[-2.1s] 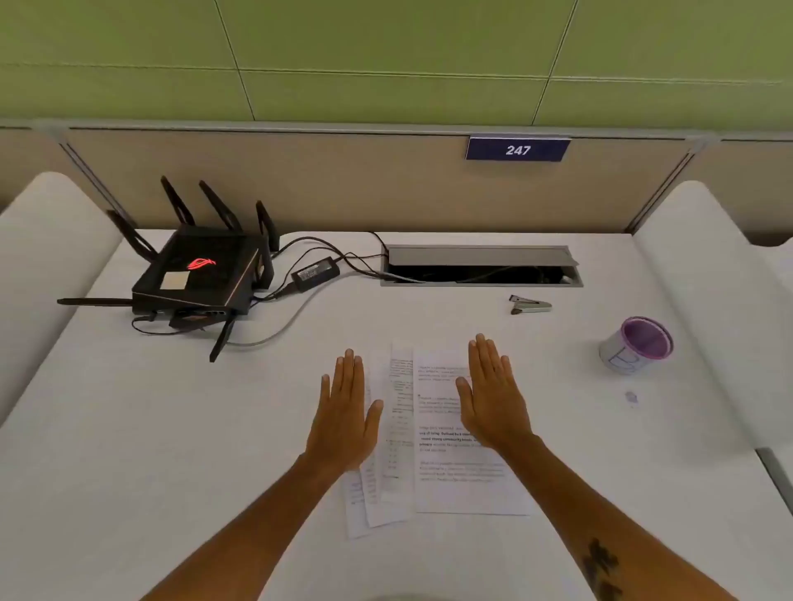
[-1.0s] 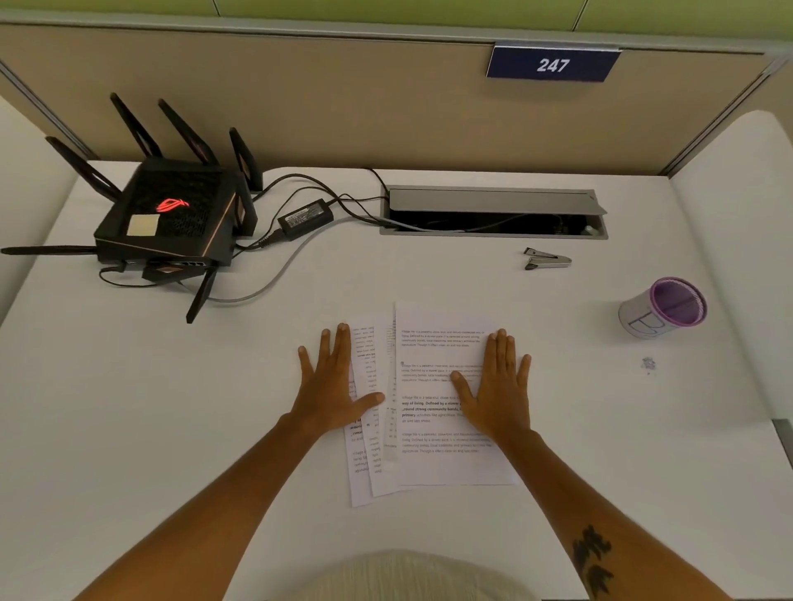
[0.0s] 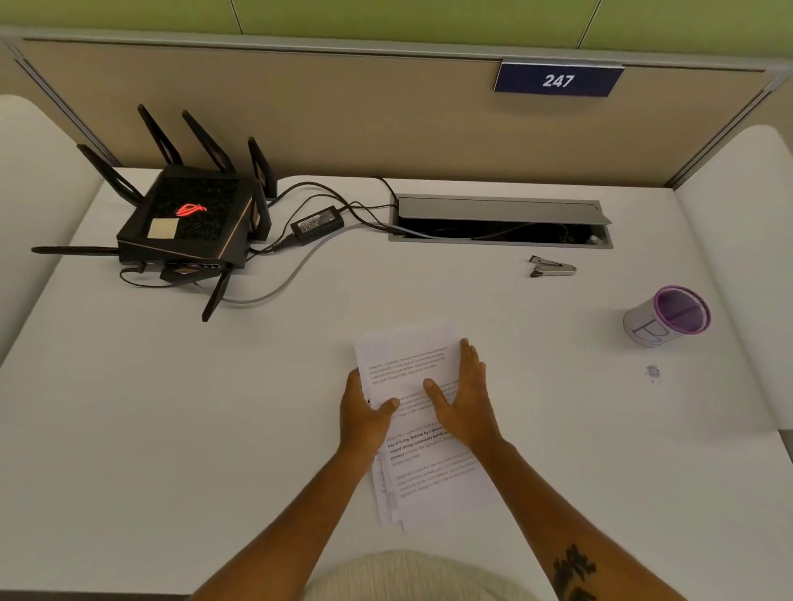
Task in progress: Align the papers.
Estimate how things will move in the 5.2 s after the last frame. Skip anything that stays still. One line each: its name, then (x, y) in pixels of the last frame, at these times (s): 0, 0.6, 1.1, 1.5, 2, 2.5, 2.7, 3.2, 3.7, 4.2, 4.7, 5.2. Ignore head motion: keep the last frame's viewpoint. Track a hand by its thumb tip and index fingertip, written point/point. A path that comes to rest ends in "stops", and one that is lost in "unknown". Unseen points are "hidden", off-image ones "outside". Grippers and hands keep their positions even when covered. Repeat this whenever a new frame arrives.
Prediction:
stack of printed paper sheets: (419, 421) (419, 389) (433, 355) (437, 363) (444, 378) (444, 387) (438, 386) (427, 383) (420, 380) (421, 390) (420, 378) (423, 386)
left hand: (398, 398)/(376, 370) (391, 369)/(377, 348) (394, 347)/(374, 322) (396, 356)/(377, 335) (396, 357)/(397, 347) (360, 379)/(355, 362) (341, 385)/(338, 360) (356, 393)/(348, 379) (347, 390)/(341, 375) (342, 355)/(358, 349) (373, 363)/(307, 286) (384, 381)/(378, 361)
right hand: (428, 379)/(467, 341) (458, 373)/(465, 354) (465, 365)/(481, 340) (468, 374)/(482, 354) (501, 347)/(526, 310) (507, 363)/(498, 362) (509, 367)/(510, 348) (476, 398)/(483, 383) (475, 401)/(483, 387) (492, 380)/(495, 356) (464, 375)/(463, 356) (449, 394)/(454, 383)

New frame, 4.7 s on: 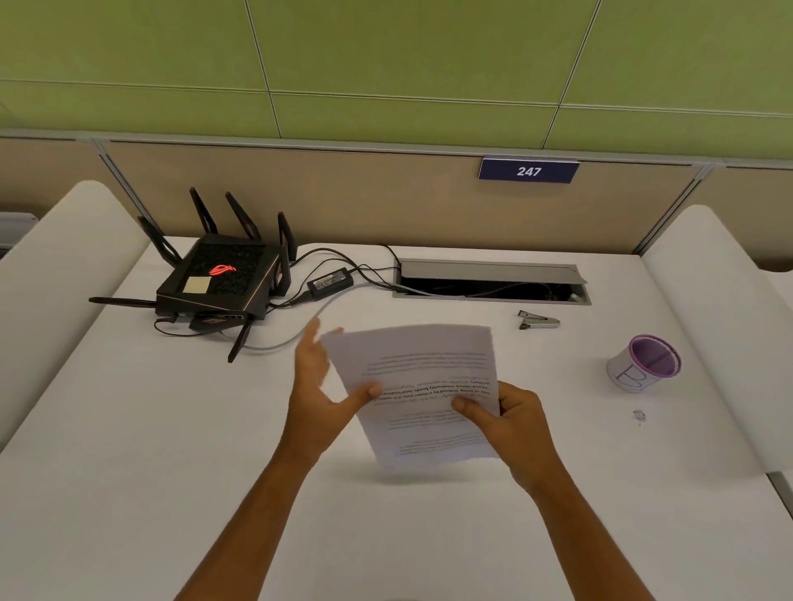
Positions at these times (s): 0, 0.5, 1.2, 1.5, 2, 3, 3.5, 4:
stack of printed paper sheets: (421, 395) (425, 409) (426, 408) (432, 412) (435, 429) (428, 430) (429, 433) (440, 417)
left hand: (381, 388)/(328, 324) (390, 409)/(385, 391) (387, 410)/(386, 395) (389, 395)/(404, 385) (364, 416)/(370, 404) (361, 428)/(358, 416) (359, 419)/(356, 408) (357, 409)/(359, 401)
right hand: (459, 401)/(458, 383) (447, 422)/(452, 411) (450, 427)/(458, 409) (491, 383)/(498, 351) (488, 411)/(476, 405) (479, 446)/(486, 432) (482, 447)/(484, 442) (480, 459)/(492, 442)

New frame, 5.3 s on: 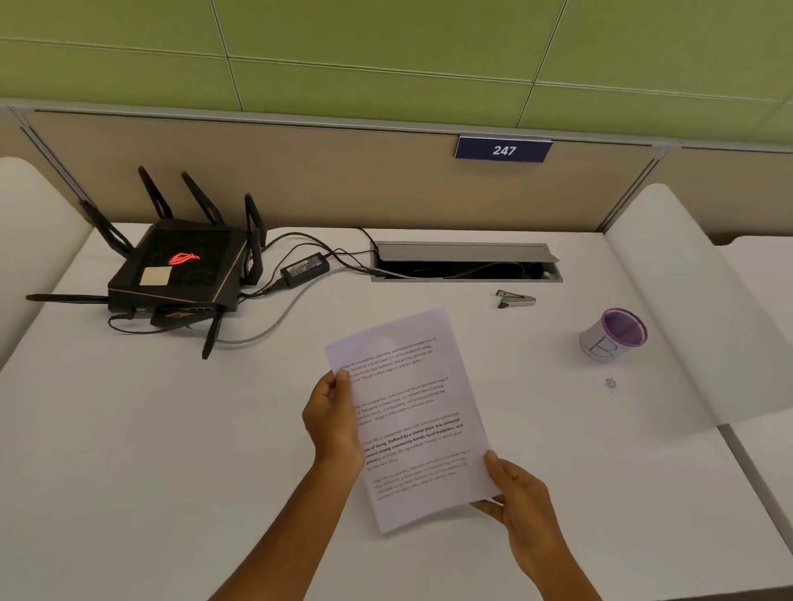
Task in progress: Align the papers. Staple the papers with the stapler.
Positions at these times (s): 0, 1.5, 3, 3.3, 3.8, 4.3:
stack of printed paper sheets: (411, 419) (439, 431) (369, 464) (367, 466) (370, 474) (384, 477)
small silver stapler: (515, 299) (507, 299) (411, 371) (409, 375) (411, 380) (409, 387)
left hand: (340, 374)/(352, 374) (382, 374)/(392, 374) (381, 379)/(386, 377) (383, 381)/(388, 379) (413, 389)/(400, 364) (416, 381)/(405, 394)
right hand: (491, 455)/(475, 461) (491, 308)/(492, 297) (404, 383)/(396, 363) (404, 383)/(397, 367) stops

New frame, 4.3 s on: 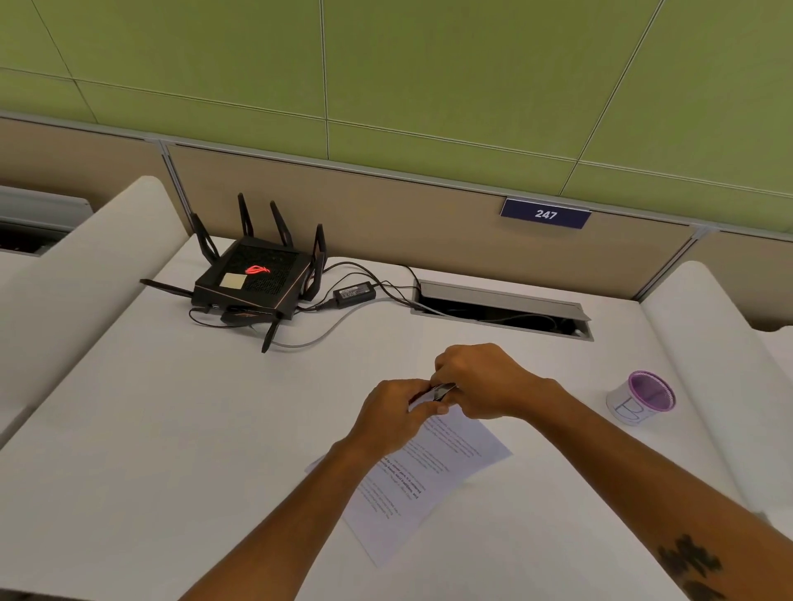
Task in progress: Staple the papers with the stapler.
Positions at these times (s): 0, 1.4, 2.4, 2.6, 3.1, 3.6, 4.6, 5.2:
stack of printed paper sheets: (404, 476) (406, 468) (422, 423) (428, 417) (425, 434) (419, 417) (412, 418) (404, 381)
small silver stapler: (439, 392) (449, 365) (455, 404) (473, 398) (472, 395) (464, 388) (491, 405) (462, 375)
left hand: (443, 394)/(432, 407) (400, 380)/(401, 373) (423, 373)/(410, 352) (411, 385)/(393, 359) (422, 401)/(399, 360) (456, 425)/(419, 356) (385, 405)/(386, 376) (377, 362)/(367, 340)
right hand: (437, 396)/(426, 384) (436, 378)/(435, 352) (435, 395)/(432, 387) (448, 394)/(445, 383) (442, 394)/(434, 384) (434, 381)/(428, 365) (462, 404)/(462, 401) (441, 371)/(445, 374)

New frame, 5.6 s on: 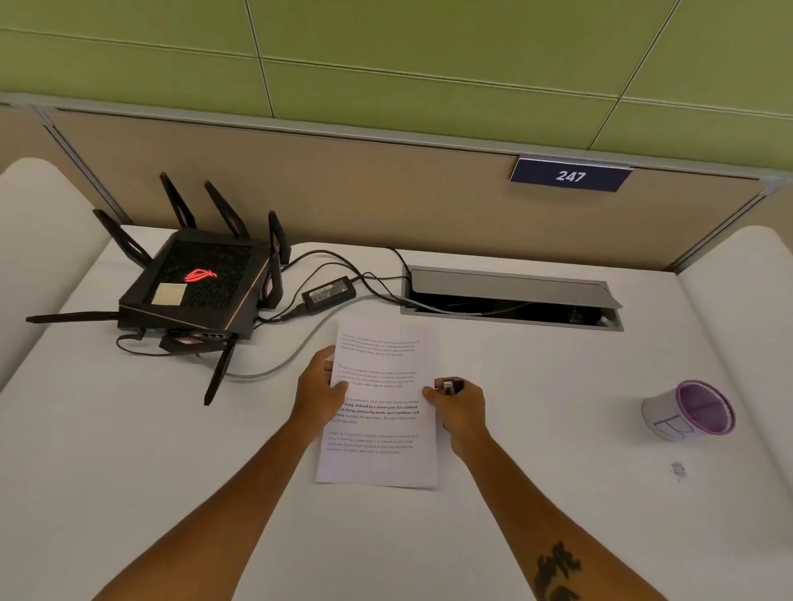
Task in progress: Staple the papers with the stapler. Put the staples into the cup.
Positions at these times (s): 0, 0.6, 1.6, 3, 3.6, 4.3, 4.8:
small silver stapler: (451, 388) (442, 379) (498, 367) (544, 343) stops
left hand: (348, 378)/(337, 348) (348, 374)/(334, 340) (378, 421)/(357, 383) (421, 421)/(400, 377) (427, 416)/(412, 367) (481, 464)/(469, 408) (583, 513)/(559, 455)
right hand: (426, 390)/(434, 386) (420, 380)/(429, 378) (491, 376)/(495, 360) (547, 362)/(561, 336) (554, 447)/(575, 414) (605, 494)/(630, 461) (697, 512)/(709, 479)

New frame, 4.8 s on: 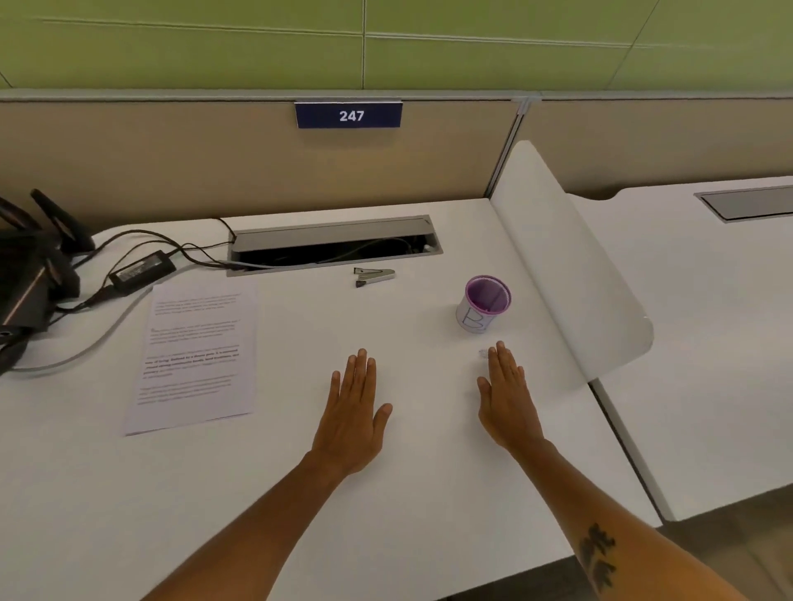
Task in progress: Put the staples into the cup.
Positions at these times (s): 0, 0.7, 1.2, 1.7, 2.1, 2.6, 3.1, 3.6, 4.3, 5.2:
small pile of loose staples: (484, 354) (484, 354) (484, 354) (486, 356) (486, 357) (487, 359) (507, 285) hidden hidden hidden
right hand: (486, 379)/(495, 350) (479, 375)/(484, 342) (471, 378)/(494, 349) (485, 370)/(471, 358) (491, 372)/(481, 370) (493, 358)/(489, 350) (508, 291)/(511, 282) (504, 284)/(495, 281) (432, 345)/(439, 323) (477, 376)/(474, 381)

